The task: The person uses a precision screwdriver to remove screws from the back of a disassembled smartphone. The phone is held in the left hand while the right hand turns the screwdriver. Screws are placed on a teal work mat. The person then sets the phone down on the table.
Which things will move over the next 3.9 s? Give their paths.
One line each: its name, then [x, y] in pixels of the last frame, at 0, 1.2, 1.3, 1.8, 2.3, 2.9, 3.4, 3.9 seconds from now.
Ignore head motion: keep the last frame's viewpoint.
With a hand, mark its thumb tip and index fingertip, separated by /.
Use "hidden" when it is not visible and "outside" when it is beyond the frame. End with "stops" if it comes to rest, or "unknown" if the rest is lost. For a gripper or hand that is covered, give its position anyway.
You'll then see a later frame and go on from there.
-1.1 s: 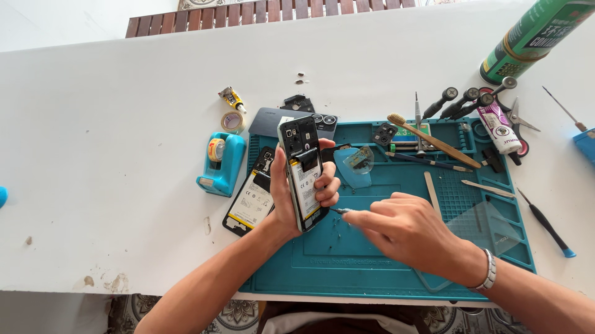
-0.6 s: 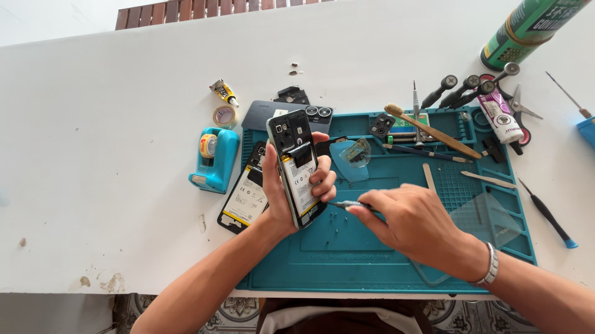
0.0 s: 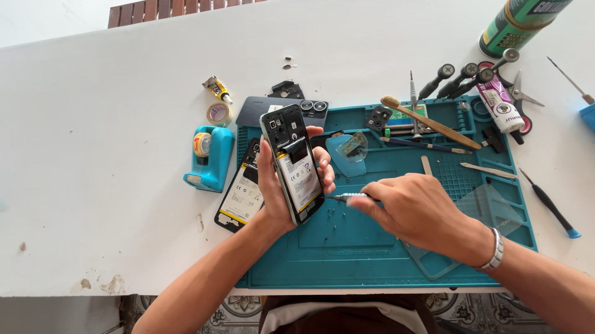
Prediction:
gray precision screwdriver: [353, 197] [357, 198] [359, 196] [356, 198] [353, 206] [350, 208] stops
left hand: [257, 141]/[321, 131] [276, 145]/[324, 136] [277, 144]/[324, 136] [275, 139]/[325, 134] [255, 141]/[319, 136] stops
right hand: [353, 212]/[363, 194] [347, 217]/[350, 172] [349, 204]/[353, 169] [346, 214]/[357, 192] [346, 217]/[352, 204] [344, 223]/[362, 212] [350, 222]/[361, 211] [345, 229]/[366, 214]

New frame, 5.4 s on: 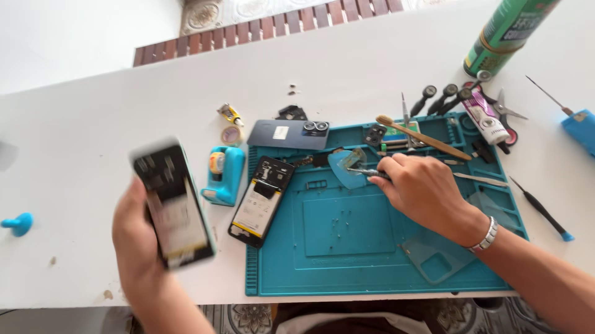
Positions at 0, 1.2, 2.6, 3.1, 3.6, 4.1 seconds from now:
opened smartphone with pale green frame: [174, 204] [183, 242] stops
gray precision screwdriver: [374, 173] [377, 179] [388, 173] [389, 197] [395, 240] [395, 240]
opened smartphone with black frame: [262, 200] [262, 200] [231, 231] [239, 131] [285, 159] [278, 197]
left hand: [135, 180]/[167, 171] [270, 224]/[233, 196] [243, 230]/[231, 216] [242, 117]/[263, 101] [283, 142]/[293, 143] [297, 184]/[288, 179]
right hand: [373, 180]/[386, 173] [375, 187]/[382, 172] [383, 173]/[384, 166] [382, 201]/[418, 194] [401, 187]/[440, 182] [411, 189]/[448, 189]

